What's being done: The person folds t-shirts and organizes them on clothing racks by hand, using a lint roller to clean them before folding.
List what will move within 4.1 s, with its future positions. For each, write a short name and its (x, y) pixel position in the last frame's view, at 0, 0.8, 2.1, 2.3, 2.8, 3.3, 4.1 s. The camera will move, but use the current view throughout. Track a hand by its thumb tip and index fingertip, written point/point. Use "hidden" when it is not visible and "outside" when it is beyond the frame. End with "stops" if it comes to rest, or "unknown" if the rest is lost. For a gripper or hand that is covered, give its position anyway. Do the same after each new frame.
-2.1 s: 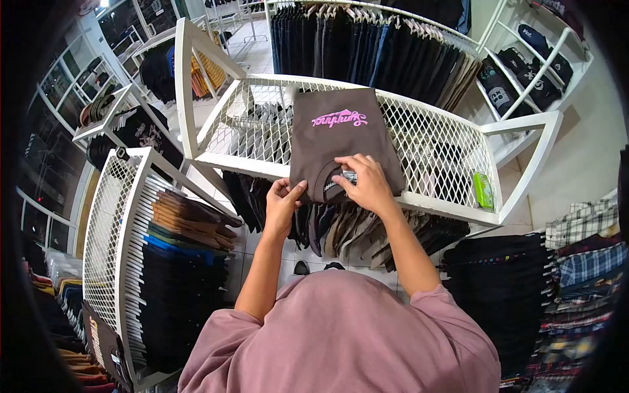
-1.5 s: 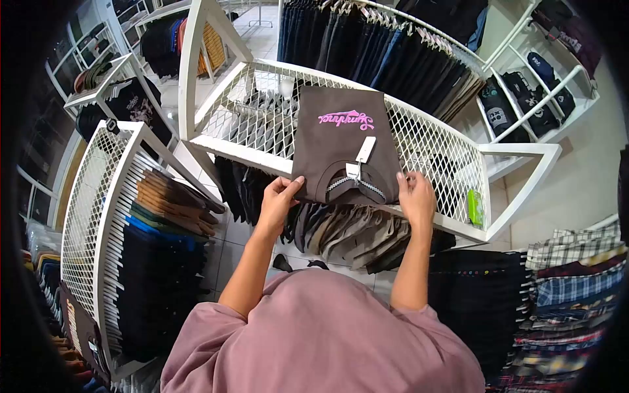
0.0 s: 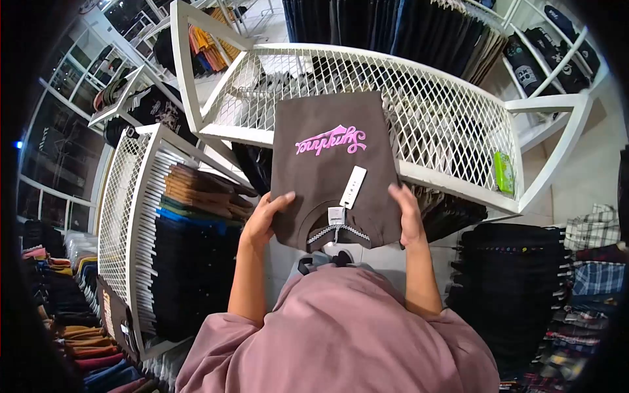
folded brown t-shirt with pink logo: (334, 169) (231, 229) (114, 324) (110, 326) (116, 322) (117, 321) (118, 315)
left hand: (292, 200)/(295, 195) (206, 246)/(208, 230) (117, 340)/(121, 340) (116, 342)/(116, 338) (111, 330)/(112, 329) (103, 309)/(99, 305) (110, 316)/(108, 316)
right hand: (383, 193)/(380, 180) (248, 212)/(248, 199) (111, 304)/(111, 288) (109, 308)/(105, 289) (102, 293)/(101, 281) (102, 307)/(99, 301) (107, 299)/(103, 284)

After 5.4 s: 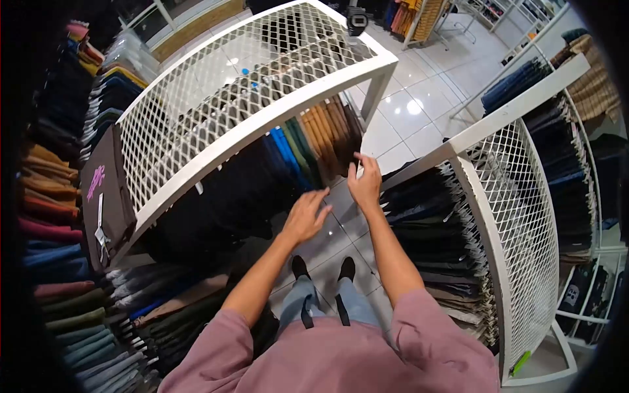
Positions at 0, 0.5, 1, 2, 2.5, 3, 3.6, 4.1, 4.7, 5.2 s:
brown 15WRITER t-shirt: (352, 133) (348, 143) (343, 146) (355, 160) (376, 226) (399, 298) (444, 377) outside (479, 385) (452, 376)
white hanger with red label: hidden (349, 108) (345, 109) (356, 130) (384, 182) (449, 251) (522, 340) (515, 374) (518, 355) (490, 339)
green lint brush: (521, 363) (521, 363) (521, 363) (521, 363) (521, 363) (521, 363) (521, 363) (521, 363) (524, 358) (503, 355)
left hand: (329, 209)/(326, 190) (329, 131)/(333, 118) (325, 136)/(331, 119) (333, 157)/(339, 134) (356, 189)/(357, 156) (423, 245)/(426, 233) (506, 344)/(492, 313) (508, 389)/(520, 371) (522, 364)/(519, 344) (500, 343)/(480, 337)
right hand: (352, 165)/(355, 156) (349, 126)/(357, 118) (343, 123)/(350, 120) (372, 178)/(378, 174) (404, 239)/(410, 233) (452, 319)/(461, 312) (488, 381)/(504, 379) (492, 392)/(503, 389) (519, 358)/(528, 359) (495, 348)/(514, 353)

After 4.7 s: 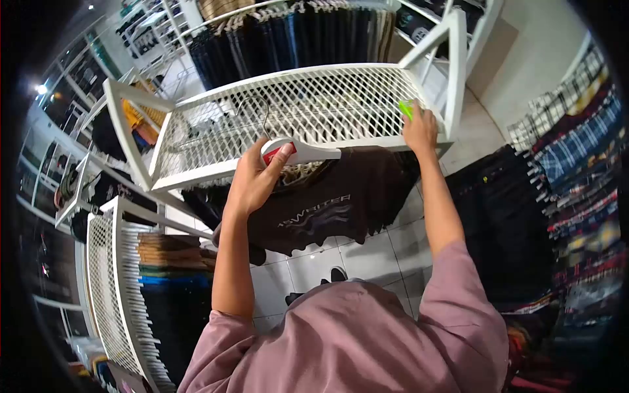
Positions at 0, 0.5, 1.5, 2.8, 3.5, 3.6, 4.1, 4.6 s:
brown 15WRITER t-shirt: (324, 206) (230, 255) (176, 281) (185, 265) (169, 262) (167, 262) (165, 265) (170, 268)
white hanger with red label: (281, 152) (173, 221) (135, 261) (148, 259) (167, 282) (170, 284) (170, 293) (173, 292)
green lint brush: (407, 110) (276, 175) (196, 207) (200, 205) (221, 165) (195, 180) (183, 174) (179, 188)
left hand: (289, 145)/(277, 150) (170, 214)/(184, 224) (129, 254)/(146, 258) (160, 256)/(157, 251) (167, 281)/(156, 260) (169, 285)/(162, 264) (167, 294)/(163, 274) (171, 292)/(166, 273)
right hand: (405, 117)/(414, 102) (270, 185)/(285, 156) (196, 215)/(199, 183) (200, 216)/(202, 178) (220, 172)/(223, 146) (193, 191)/(192, 158) (182, 183)/(179, 158) (178, 200)/(174, 172)

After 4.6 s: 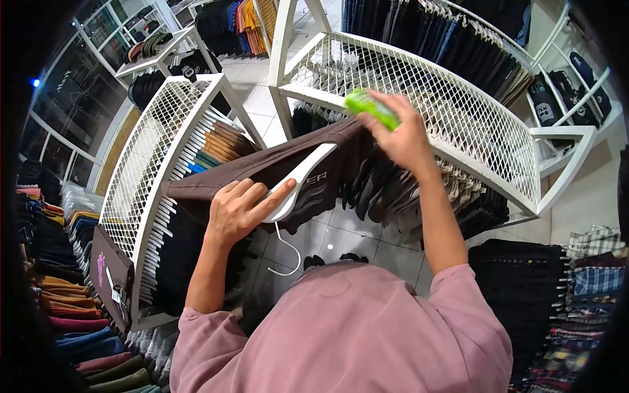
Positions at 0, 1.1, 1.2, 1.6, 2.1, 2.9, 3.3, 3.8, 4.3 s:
brown 15WRITER t-shirt: (295, 177) (290, 180) (291, 179) (302, 199) (303, 204) (245, 196) (251, 205) (238, 229) (227, 238)
white hanger with red label: (279, 204) (279, 206) (275, 208) (268, 197) (280, 119) (193, 173) (209, 160) (194, 196) (202, 221)
green lint brush: (371, 109) (369, 129) (391, 130) (396, 135) (337, 174) (309, 134) (257, 183) (325, 131) (304, 147)
left hand: (270, 203)/(292, 180) (273, 207)/(293, 185) (271, 208)/(289, 185) (271, 201)/(287, 175) (284, 129)/(250, 96) (189, 167)/(204, 174) (203, 154)/(219, 159) (191, 194)/(204, 195) (213, 218)/(208, 216)
right hand: (362, 118)/(369, 91) (363, 138)/(368, 115) (383, 137)/(391, 118) (390, 141)/(395, 121) (325, 204)/(323, 173) (297, 142)/(317, 115) (261, 197)/(258, 160) (308, 138)/(336, 116) (291, 154)/(311, 126)

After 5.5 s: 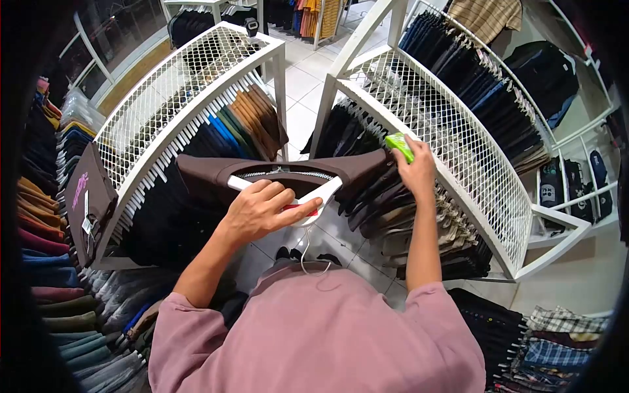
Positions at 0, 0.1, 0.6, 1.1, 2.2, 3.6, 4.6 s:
brown 15WRITER t-shirt: (285, 177) (284, 176) (295, 170) (323, 185) (439, 235) (347, 213) (429, 240)
white hanger with red label: (298, 209) (299, 207) (304, 203) (295, 153) (444, 181) (348, 128) (451, 158)
green lint brush: (400, 147) (402, 145) (387, 156) (386, 172) (490, 253) (520, 249) (520, 249)
left hand: (290, 209)/(321, 201) (290, 209)/(321, 200) (297, 203)/(329, 196) (300, 161)/(300, 144) (449, 180)/(443, 178) (367, 162)/(334, 128) (442, 173)/(443, 157)
right hand: (396, 149)/(407, 135) (396, 148)/(406, 132) (383, 164)/(390, 142) (373, 186)/(407, 158) (481, 249)/(503, 254) (336, 223)/(350, 195) (471, 212)/(480, 205)

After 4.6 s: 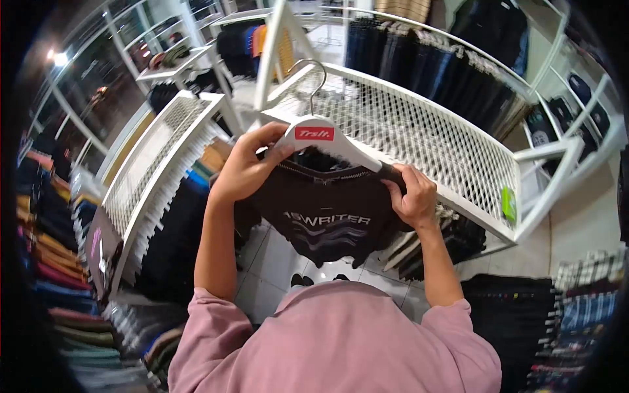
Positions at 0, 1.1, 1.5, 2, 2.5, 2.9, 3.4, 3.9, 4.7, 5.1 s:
brown 15WRITER t-shirt: (324, 216) (403, 131) (400, 139) stops
white hanger with red label: (314, 134) (427, 63) (426, 84) (422, 91) hidden hidden hidden hidden hidden hidden
left hand: (292, 148)/(295, 136) (392, 62)/(371, 60) (393, 79)/(376, 77) (388, 70)/(381, 76) (386, 77)/(378, 82) (386, 76)/(381, 81) (385, 73)/(383, 80) (385, 73)/(383, 79) (352, 100)/(347, 95) (337, 73)/(337, 72)
right hand: (385, 178)/(393, 167) (454, 95)/(460, 98) (432, 96)/(438, 95) (432, 100)/(436, 95) (449, 101)/(450, 102) (407, 88)/(408, 87) (413, 92)/(410, 91) (408, 96)/(405, 102) (472, 151)/(476, 156) (486, 124)/(488, 128)

